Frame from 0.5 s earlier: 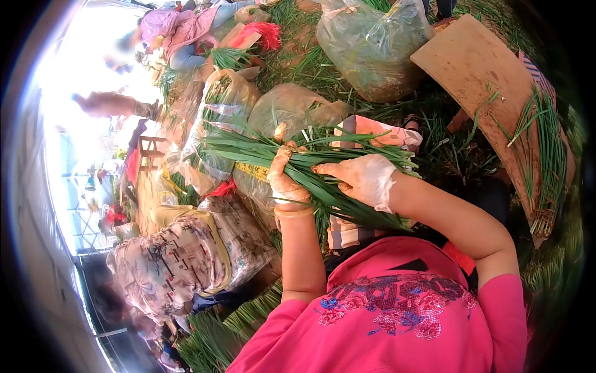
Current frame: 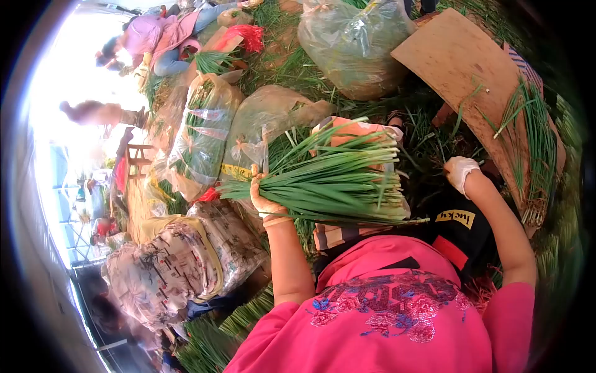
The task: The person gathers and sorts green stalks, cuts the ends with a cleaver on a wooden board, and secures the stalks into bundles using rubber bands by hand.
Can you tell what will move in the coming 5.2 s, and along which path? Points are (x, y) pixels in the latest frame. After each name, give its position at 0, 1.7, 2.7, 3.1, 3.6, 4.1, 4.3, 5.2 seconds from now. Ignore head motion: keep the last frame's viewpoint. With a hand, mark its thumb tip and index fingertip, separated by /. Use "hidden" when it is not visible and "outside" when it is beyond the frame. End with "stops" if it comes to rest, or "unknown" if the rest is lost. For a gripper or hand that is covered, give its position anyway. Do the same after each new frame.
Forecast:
left hand: (255, 179)/(254, 166) (262, 181)/(264, 170) (252, 174)/(257, 174) (252, 169)/(252, 169) (251, 171)/(255, 173) (260, 185)/(264, 182) (265, 185)/(268, 177) (252, 165)/(256, 165)
right hand: (447, 181)/(447, 177) (396, 134)/(381, 129) (434, 106)/(429, 115) (360, 145)/(356, 140) (389, 151)/(382, 133) (448, 140)/(446, 137) (410, 146)/(408, 145) (399, 149)/(406, 158)

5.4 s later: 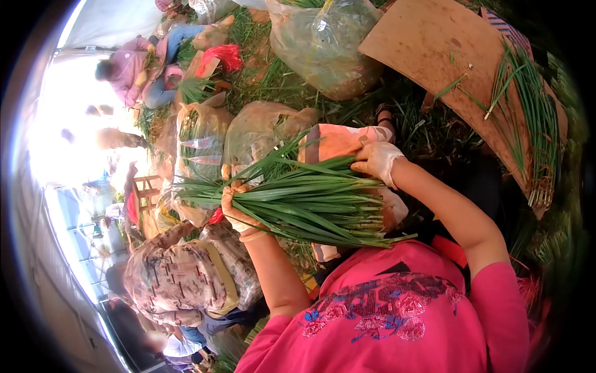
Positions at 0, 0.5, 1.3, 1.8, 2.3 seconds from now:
bunch of long green stalks: (293, 198) (301, 203) (245, 211) (211, 225) (214, 244)
left hand: (228, 192)/(231, 194) (236, 199)/(240, 198) (219, 189)/(211, 153) (224, 223)/(205, 149) (195, 237)/(174, 182)
right hand: (360, 169)/(357, 167) (390, 170)/(378, 161) (345, 156)/(317, 111) (321, 192)/(326, 181) (329, 171)/(311, 167)

